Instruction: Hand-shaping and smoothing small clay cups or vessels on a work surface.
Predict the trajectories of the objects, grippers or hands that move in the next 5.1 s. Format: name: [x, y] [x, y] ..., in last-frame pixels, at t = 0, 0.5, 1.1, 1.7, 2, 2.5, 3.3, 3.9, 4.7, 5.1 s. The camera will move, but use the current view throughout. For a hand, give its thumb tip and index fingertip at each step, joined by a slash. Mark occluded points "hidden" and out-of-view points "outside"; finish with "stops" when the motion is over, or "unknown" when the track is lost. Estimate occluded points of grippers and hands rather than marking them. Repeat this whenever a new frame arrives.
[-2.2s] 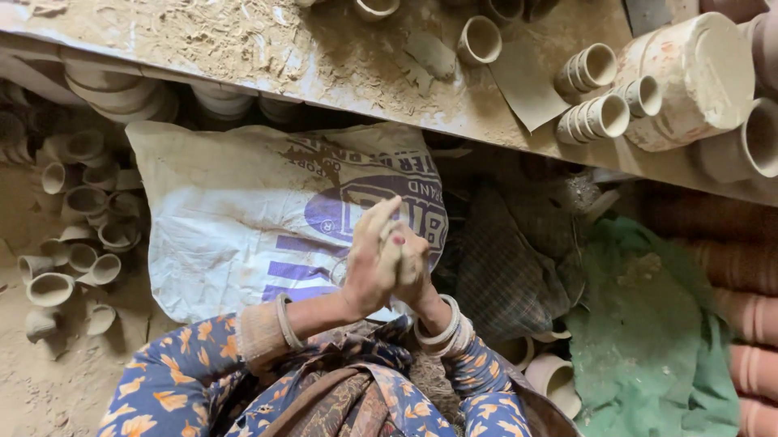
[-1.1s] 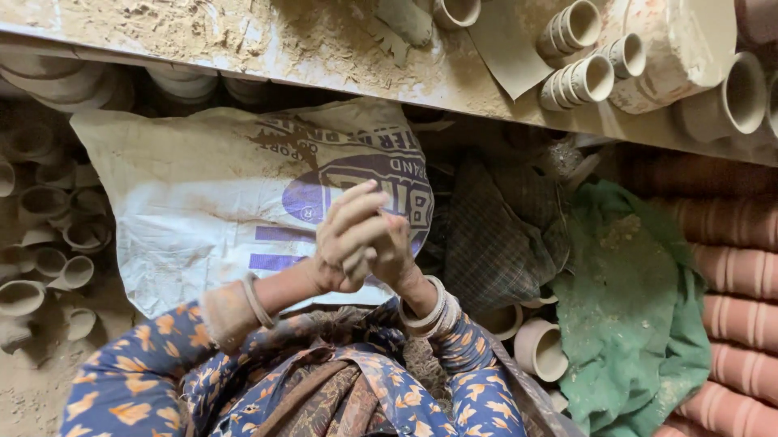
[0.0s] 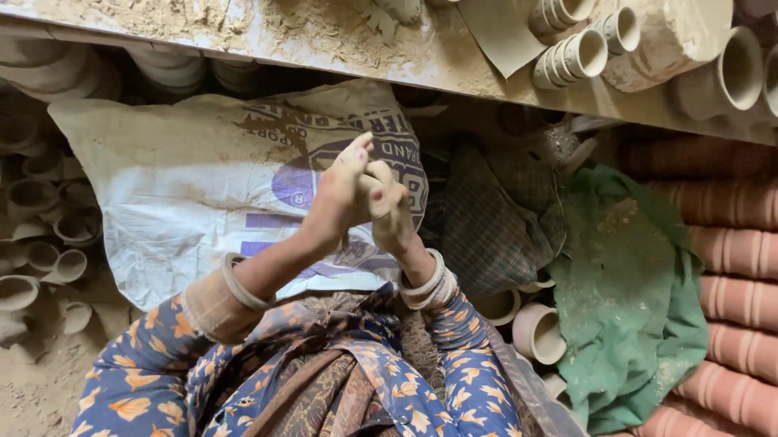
small clay cup: [374, 194] [357, 231] [366, 232] [364, 229] [390, 223] [391, 206] [385, 194] [383, 195] [381, 193] [374, 192]
worn piece of sandpaper: [366, 182] [357, 204] [347, 229] [347, 239] [329, 223] [323, 182] [365, 202] [361, 208] [324, 152] [378, 223]
left hand: [357, 150]/[382, 149] [366, 174]/[379, 163] [363, 194]/[382, 171] [369, 165]/[387, 152] [327, 184]/[341, 180] [370, 235]/[392, 208] [378, 216]/[387, 192] [363, 228]/[383, 204] [348, 212]/[377, 200] [379, 218]/[388, 196]
right hand: [364, 194]/[357, 177] [349, 217]/[353, 204] [358, 222]/[359, 220] [364, 218]/[352, 218] [391, 218]/[370, 206] [386, 203]/[374, 194] [392, 178]/[373, 174] [393, 175]/[373, 173] [375, 176]/[366, 172] [397, 168]/[380, 168]

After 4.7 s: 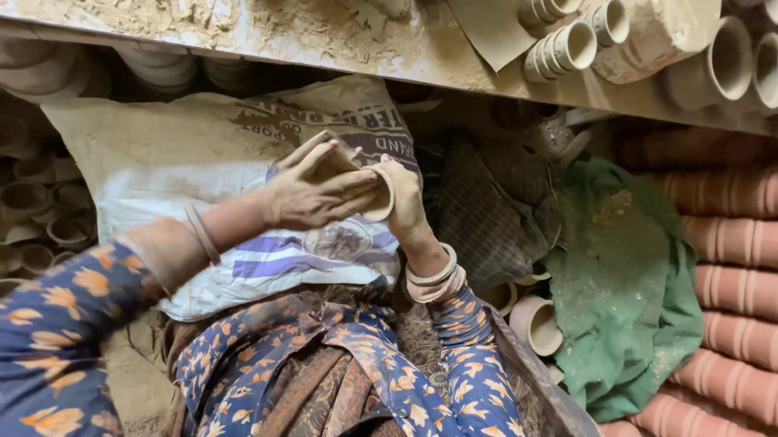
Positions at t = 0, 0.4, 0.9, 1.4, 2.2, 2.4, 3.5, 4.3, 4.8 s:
small clay cup: [377, 193] [370, 192] [373, 203] [367, 200] [393, 204] [404, 208] [384, 233] [381, 234] [377, 210]
worn piece of sandpaper: [319, 153] [374, 223] [325, 160] [368, 230] [370, 209] [300, 190] hidden hidden hidden
left hand: [345, 213]/[374, 199] [375, 218]/[384, 195] [337, 214]/[370, 205] [367, 227]/[383, 208] [366, 240]/[391, 214] [302, 198]/[313, 163] [381, 246]/[377, 250] [373, 243]/[382, 236] [372, 238]/[375, 234]
right hand: [371, 176]/[361, 172] [392, 167]/[375, 167] [387, 171]/[367, 180] [396, 182]/[369, 181] [405, 200]/[392, 182] [428, 188]/[390, 189] [396, 217]/[375, 205] [395, 212]/[372, 206] [380, 227]/[376, 201]

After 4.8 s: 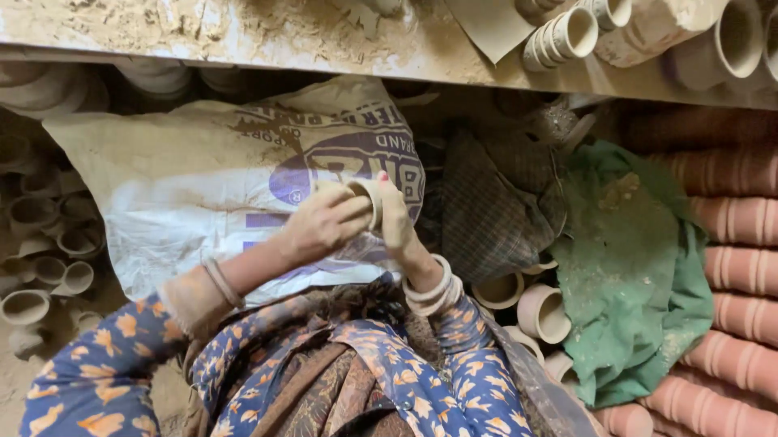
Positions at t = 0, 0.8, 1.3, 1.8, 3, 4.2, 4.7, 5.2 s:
small clay cup: [366, 202] [360, 223] [389, 206] [388, 198] [380, 201] [396, 194] [384, 205] [397, 244]
worn piece of sandpaper: hidden hidden [343, 183] [370, 216] [328, 173] [346, 190] [307, 217] [325, 256]
left hand: [364, 230]/[367, 226] [351, 227]/[366, 217] [345, 212]/[358, 199] [366, 242]/[388, 225] [356, 222]/[378, 209] [354, 216]/[370, 187] [306, 232]/[315, 195] [326, 276]/[329, 232]
right hand: [369, 219]/[366, 192] [364, 197]/[354, 193] [411, 175]/[374, 183] [411, 191]/[381, 179] [381, 185]/[367, 184] [426, 177]/[390, 177] [413, 195]/[381, 185] [434, 237]/[406, 213]

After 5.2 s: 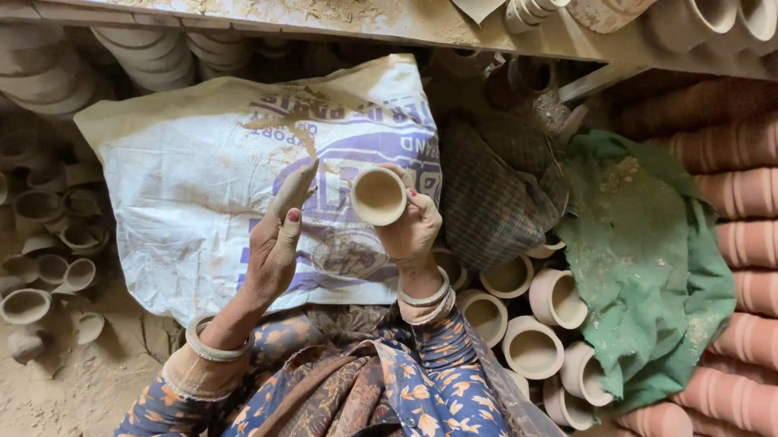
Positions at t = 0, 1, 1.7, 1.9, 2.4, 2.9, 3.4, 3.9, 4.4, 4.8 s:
small clay cup: [378, 197] [321, 48] [311, 62] [313, 72] [296, 61] [291, 64] [287, 66] [282, 69] [219, 104] [229, 69]
worn piece of sandpaper: [295, 191] [269, 8] outside [294, 30] [249, 9] [295, 77] [285, 91] [196, 127] [182, 127] [212, 118]
left hand: [297, 209]/[300, 168] [274, 41]/outside [275, 41]/outside [298, 54]/outside [251, 28]/outside [319, 78]/[316, 20] [291, 33]/outside [167, 50]/[213, 54] [124, 59]/[183, 60] [171, 66]/[194, 48]
right hand: [414, 186]/[385, 164] [340, 5]/[300, 18] [323, 29]/[291, 31] [314, 43]/[287, 51] [318, 25]/[281, 41] [199, 35]/[172, 66] [262, 87]/[251, 102] [251, 78]/[271, 42] [234, 118]/[210, 47] [233, 112]/[232, 77]

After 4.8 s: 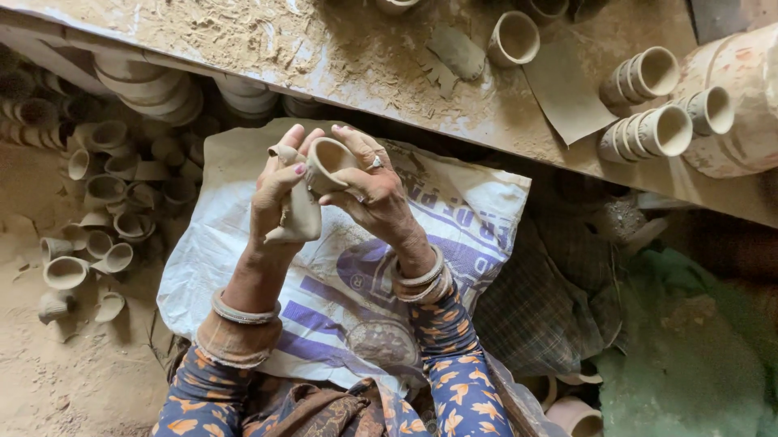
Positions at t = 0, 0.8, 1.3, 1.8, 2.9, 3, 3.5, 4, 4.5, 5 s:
small clay cup: [328, 166] [356, 150] [344, 161] [352, 175] [340, 178] [337, 176] [320, 168] [340, 181] [330, 182] [324, 160]
worn piece of sandpaper: [298, 204] [317, 193] [302, 174] [343, 169] [333, 170] [328, 168] [300, 135] [333, 180] [316, 166] [304, 161]
left hand: [278, 160]/[301, 131] [291, 171]/[310, 131] [301, 184]/[314, 141] [335, 176]/[329, 142] [331, 180]/[325, 146] [328, 173]/[323, 141] [301, 143]/[314, 135] [330, 178]/[322, 148] [316, 175]/[315, 148] [319, 163]/[329, 145]
right hand: [319, 205]/[329, 175] [378, 179]/[368, 148] [356, 187]/[350, 166] [344, 181]/[336, 164] [340, 183]/[331, 166] [339, 185]/[329, 168] [333, 189]/[326, 173] [335, 185]/[328, 173] [336, 196]/[327, 183] [327, 192]/[333, 170]

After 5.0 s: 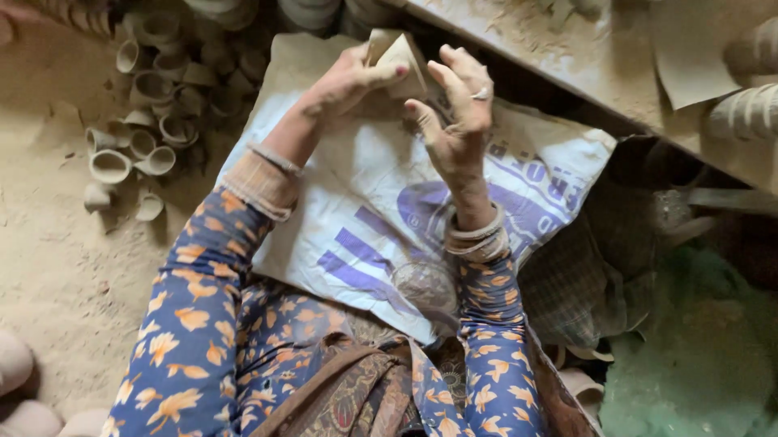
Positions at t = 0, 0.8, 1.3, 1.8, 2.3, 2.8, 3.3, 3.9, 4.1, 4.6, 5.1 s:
small clay cup: [404, 70] [422, 85] [422, 84] [414, 74] [410, 73] [411, 61] [413, 70] [472, 51] [488, 43] [496, 57] [489, 60]
worn piece of sandpaper: [382, 67] [389, 110] [390, 107] [384, 101] [381, 102] [385, 95] [387, 101] outside [465, 2] [449, 15] [444, 25]
left hand: [402, 70]/[409, 56] [413, 82]/[425, 85] [408, 72]/[413, 83] [406, 70]/[421, 76] [404, 64]/[420, 71] [405, 62]/[424, 71] [399, 61]/[419, 66] [458, 25]/[486, 1] [463, 9]/outside [439, 27]/[466, 9] [427, 24]/[462, 16]
right hand: [403, 106]/[418, 80] [185, 380]/[197, 351] [182, 315]/[184, 320] [197, 344]/[183, 335] [175, 313]/[177, 311] [183, 350]/[181, 324] [265, 265]/[271, 258] [458, 92]/[468, 59] [475, 87]/[488, 57] [498, 92]/[506, 48] [488, 94]/[496, 59]

